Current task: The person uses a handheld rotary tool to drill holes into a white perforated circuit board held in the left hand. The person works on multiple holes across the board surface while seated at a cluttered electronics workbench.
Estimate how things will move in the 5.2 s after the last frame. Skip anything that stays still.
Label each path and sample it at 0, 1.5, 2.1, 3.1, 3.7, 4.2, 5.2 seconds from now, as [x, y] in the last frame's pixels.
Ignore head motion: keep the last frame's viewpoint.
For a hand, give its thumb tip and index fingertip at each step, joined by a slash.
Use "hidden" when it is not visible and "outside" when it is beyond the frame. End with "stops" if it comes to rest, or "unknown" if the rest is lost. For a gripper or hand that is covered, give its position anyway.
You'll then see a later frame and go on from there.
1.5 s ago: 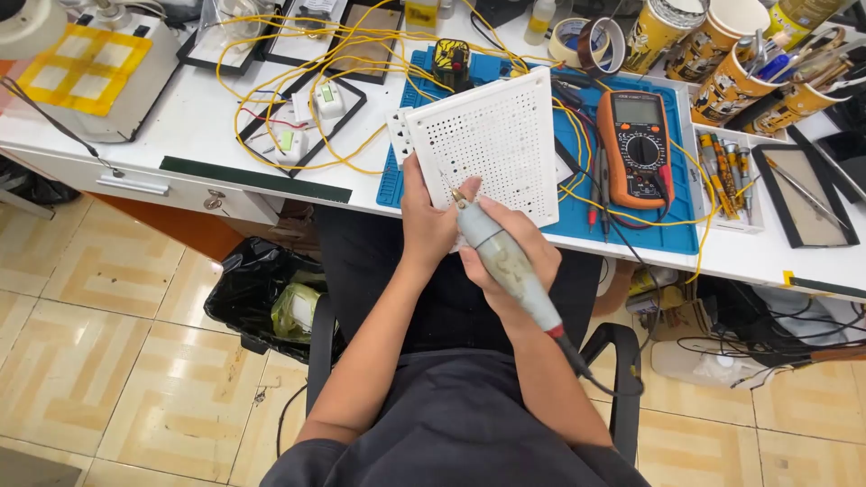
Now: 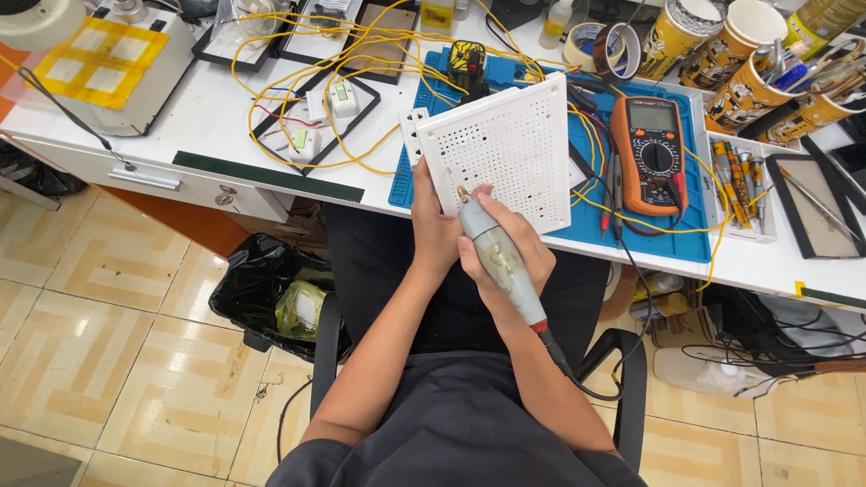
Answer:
white perforated board: [502, 158] [503, 161] [505, 164] [515, 165] [561, 170] [543, 171] [531, 158]
gray corded rotary tool: [502, 260] [494, 250] [480, 258] [541, 289] [613, 296] [642, 315] [634, 215]
left hand: [490, 195]/[439, 146] [475, 199]/[430, 147] [467, 196]/[428, 148] [492, 213]/[446, 153] [533, 227]/[497, 150] [518, 215]/[477, 144] [511, 180]/[438, 104]
right hand: [460, 231]/[482, 204] [444, 213]/[478, 186] [436, 213]/[464, 196] [485, 236]/[519, 210] [555, 254]/[570, 222] [603, 276]/[602, 224] [598, 173]/[638, 158]

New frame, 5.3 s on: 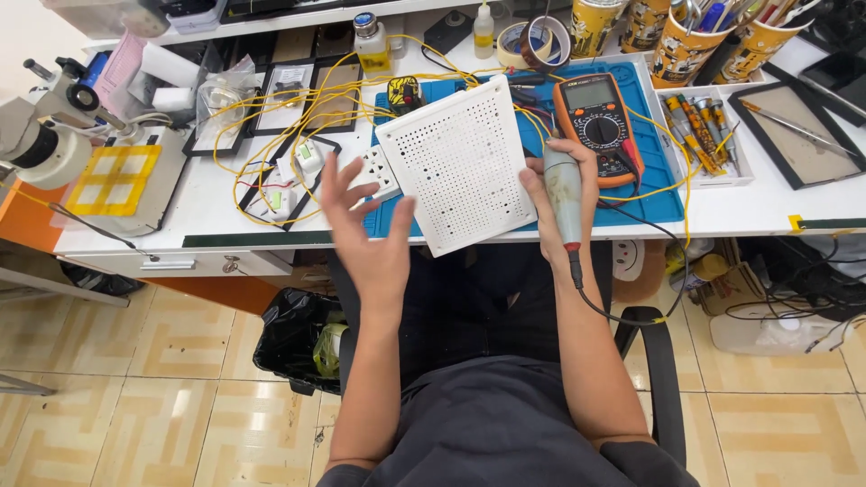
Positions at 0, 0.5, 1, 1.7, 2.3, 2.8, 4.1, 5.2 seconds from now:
white perforated board: [459, 166] [458, 158] [455, 160] [459, 173] [447, 178] [449, 185] [456, 192] [459, 194]
gray corded rotary tool: [564, 195] [563, 194] [556, 193] [553, 202] [468, 289] [438, 293] [417, 307] [429, 307]
left hand: [414, 194]/[327, 157] [325, 259]/[328, 253] [371, 220]/[337, 207] [454, 203]/[398, 165] [445, 205]/[399, 180] [437, 216]/[404, 189] [405, 238]/[391, 187] [397, 209]/[404, 188]
right hand: [524, 163]/[555, 140] [525, 158]/[556, 136] [521, 158]/[550, 135] [517, 166]/[546, 143] [411, 260]/[432, 232] [390, 262]/[409, 238] [382, 265]/[399, 240] [388, 273]/[405, 243]

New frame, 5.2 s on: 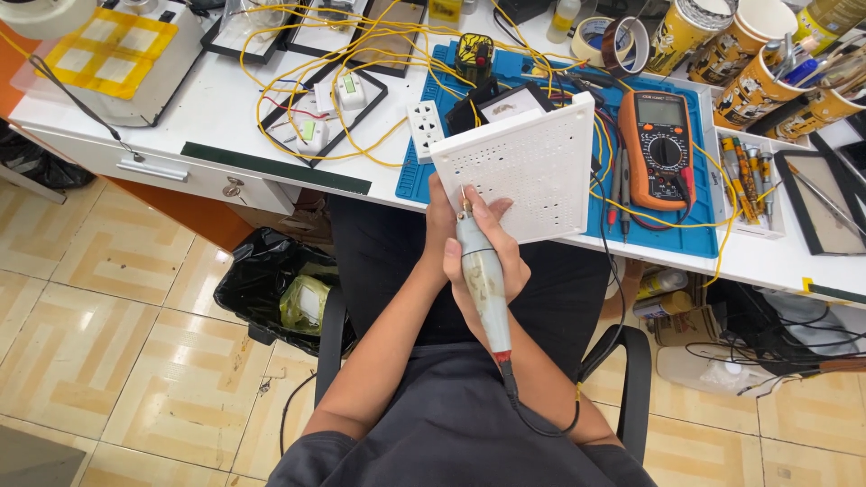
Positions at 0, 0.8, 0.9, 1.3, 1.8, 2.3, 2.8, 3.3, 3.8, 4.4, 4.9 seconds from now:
gray corded rotary tool: [484, 284] [491, 283] [490, 284] [488, 283] [484, 278] [480, 273] [478, 272] [477, 268] [486, 275] [492, 280] [483, 270]
left hand: [454, 171]/[459, 151] [484, 190]/[457, 155] [483, 189]/[457, 154] [481, 187]/[456, 152] [473, 184]/[456, 151] [469, 180]/[453, 146] [470, 182]/[451, 144] [469, 181]/[453, 148] [464, 175]/[454, 149] [476, 178]/[457, 146] [474, 184]/[455, 149]

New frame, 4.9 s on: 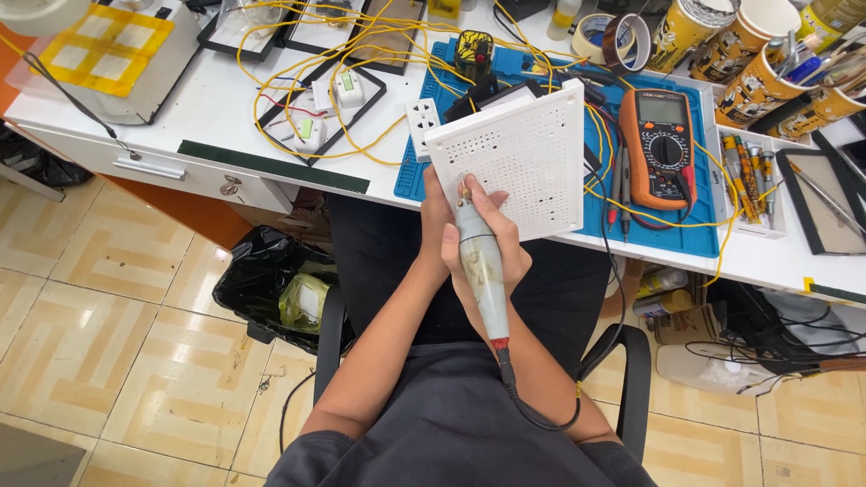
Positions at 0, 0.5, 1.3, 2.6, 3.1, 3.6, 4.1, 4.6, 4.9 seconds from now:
gray corded rotary tool: [482, 271] [490, 285] [497, 272] [487, 261] [491, 259] [501, 268] [511, 272] stops
left hand: [473, 183]/[453, 147] [489, 191]/[453, 149] [496, 196]/[450, 150] [466, 192]/[442, 159] [455, 179]/[443, 153] [464, 214]/[438, 160] [493, 202]/[445, 152] stops
right hand: [447, 223]/[472, 197] [452, 238]/[477, 209] [460, 226]/[485, 199] [454, 214]/[480, 193] [453, 210]/[483, 186] [469, 217]/[493, 197] stops

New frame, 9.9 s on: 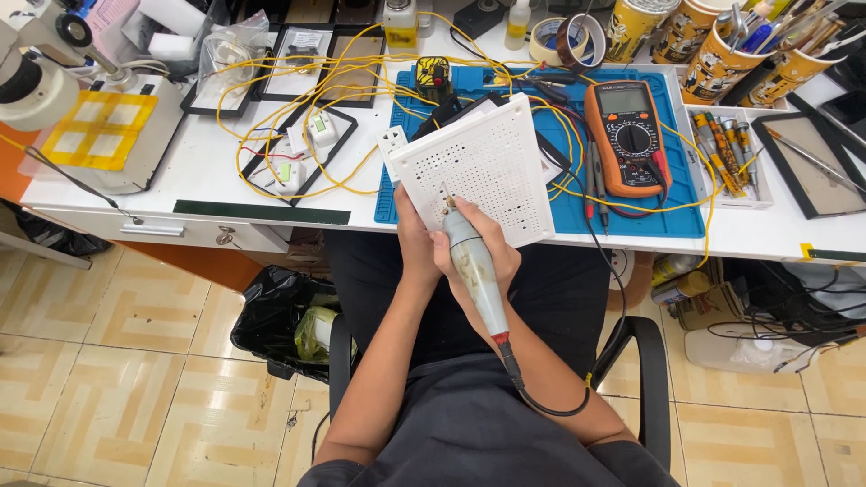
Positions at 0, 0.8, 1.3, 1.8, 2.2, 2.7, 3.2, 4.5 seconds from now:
gray corded rotary tool: [474, 273] [478, 269] [480, 273] [484, 277] [485, 260] [485, 273] [484, 271] [483, 261]

